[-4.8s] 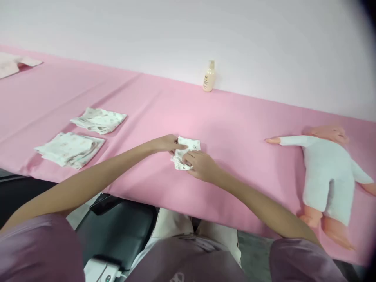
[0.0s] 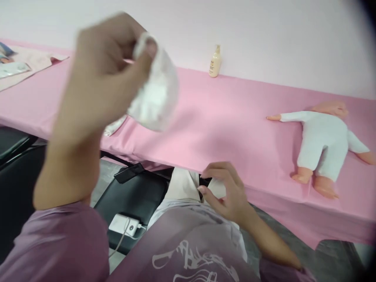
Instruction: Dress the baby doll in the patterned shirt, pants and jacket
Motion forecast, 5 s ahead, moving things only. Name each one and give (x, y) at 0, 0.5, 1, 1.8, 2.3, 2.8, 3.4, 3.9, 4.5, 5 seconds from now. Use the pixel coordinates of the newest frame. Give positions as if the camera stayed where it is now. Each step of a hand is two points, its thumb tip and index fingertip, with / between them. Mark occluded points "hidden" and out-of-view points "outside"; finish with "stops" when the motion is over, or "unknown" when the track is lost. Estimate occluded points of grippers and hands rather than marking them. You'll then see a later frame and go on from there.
patterned long-sleeved baby shirt: (154, 88) (224, 141) (214, 126) (214, 127) (213, 126) (212, 130) (212, 125) (212, 126) (211, 115) (211, 118)
left hand: (181, 48)/(173, 75) (253, 100)/(238, 115) (210, 93)/(207, 90) (223, 118)/(218, 119) (181, 87)/(177, 98) (178, 107)/(169, 102) (168, 106)/(161, 105) (164, 102)/(163, 99) (181, 94)/(179, 90) (189, 103)/(186, 96)
right hand: (198, 187)/(203, 178) (228, 154)/(228, 158) (234, 108)/(237, 110) (225, 108)/(228, 111) (208, 124)/(216, 119) (200, 117)/(198, 117) (268, 115)/(271, 118) (263, 115)/(266, 115) (247, 109)/(252, 102) (238, 113)/(245, 107)

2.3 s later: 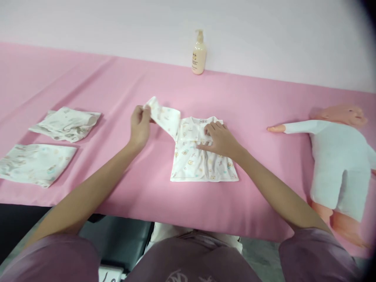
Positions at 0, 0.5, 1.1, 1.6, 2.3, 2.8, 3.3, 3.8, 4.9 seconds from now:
patterned long-sleeved baby shirt: (203, 152) (202, 151) (202, 149) (202, 148) (200, 134) (200, 134) (198, 130) (200, 126) (201, 126)
left hand: (152, 102)/(149, 116) (155, 124)/(141, 118) (141, 124)/(130, 124) (134, 119)/(131, 115) (156, 106)/(153, 99) (169, 116)/(165, 105) (164, 108)/(157, 104) (166, 107)/(162, 106) (148, 120)/(148, 125)
right hand: (196, 145)/(206, 137) (185, 137)/(183, 134) (271, 128)/(275, 132) (264, 126)/(267, 127) (245, 122)/(250, 111) (234, 125)/(240, 114) (239, 113)/(248, 112) (227, 123)/(231, 122) (250, 135)/(254, 139)

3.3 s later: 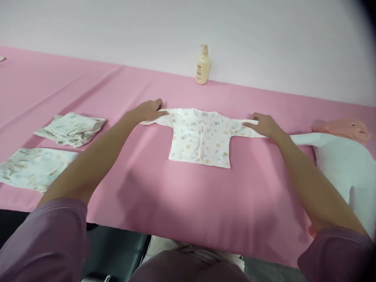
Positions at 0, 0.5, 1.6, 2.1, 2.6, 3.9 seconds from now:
left hand: (168, 116)/(161, 111) (170, 115)/(166, 114) (152, 128)/(151, 132) (175, 142)/(175, 131) (187, 129)/(185, 116) (196, 118)/(194, 107)
right hand: (242, 123)/(251, 122) (230, 133)/(234, 132) (254, 146)/(257, 150) (235, 153)/(237, 141) (226, 135)/(230, 119) (215, 121)/(219, 111)

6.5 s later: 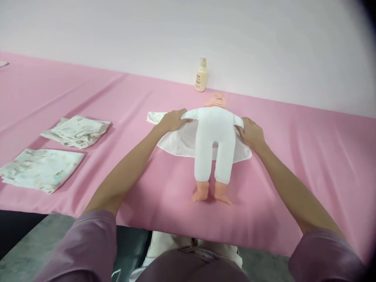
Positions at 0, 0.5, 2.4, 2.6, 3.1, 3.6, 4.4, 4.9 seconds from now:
patterned long-sleeved baby shirt: (184, 139) (184, 139) (183, 136) (182, 136) (186, 137) (186, 137) (173, 135) (174, 132)
baby doll with white cloth body: (215, 128) (223, 132) (225, 128) (225, 128) (219, 133) (221, 131) (200, 128) (198, 129)
left hand: (193, 119)/(185, 119) (201, 123)/(194, 118) (176, 109)/(174, 114) (177, 108)/(175, 113) (180, 112)/(179, 113) (181, 112)/(179, 112) (185, 109)/(183, 110) (182, 111)/(183, 112)
right hand: (237, 125)/(240, 122) (242, 131)/(244, 126) (189, 123)/(191, 117) (189, 123)/(190, 118) (217, 108)/(210, 104) (233, 131)/(230, 116) (215, 128)/(213, 113) (218, 129)/(219, 123)

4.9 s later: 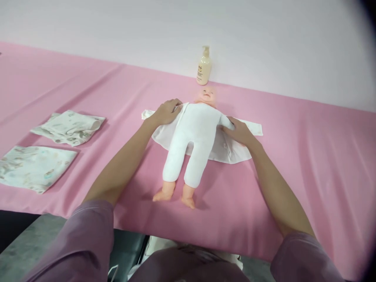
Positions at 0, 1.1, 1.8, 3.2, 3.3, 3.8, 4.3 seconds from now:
patterned long-sleeved baby shirt: (172, 131) (171, 121) (170, 121) (169, 123) (169, 123) (169, 122) (167, 121)
baby doll with white cloth body: (198, 126) (193, 122) hidden (193, 122) (193, 122) (191, 120) (189, 119)
left hand: (181, 107)/(183, 107) (225, 119)/(226, 114) unknown
right hand: (220, 126)/(221, 119) (236, 115)/(230, 118) (233, 125)/(234, 124) (237, 124)/(238, 122) (236, 124)/(238, 122) (232, 129)/(239, 129) (236, 128)/(242, 128)

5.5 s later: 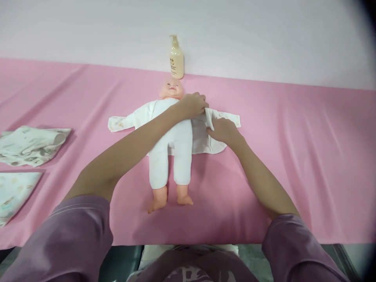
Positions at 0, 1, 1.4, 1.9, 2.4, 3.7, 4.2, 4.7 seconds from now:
patterned long-sleeved baby shirt: (146, 118) (145, 127) (142, 129) (141, 128) (139, 130) (155, 122) (153, 119) (151, 122)
baby doll with white cloth body: (170, 125) (151, 128) stops
left hand: (201, 110)/(203, 111) (137, 135)/(130, 129) (137, 137)/(132, 142) (133, 132)/(129, 136) (120, 128)/(119, 136) (127, 121)/(118, 116) (160, 147)/(162, 144) (151, 148)/(154, 149)

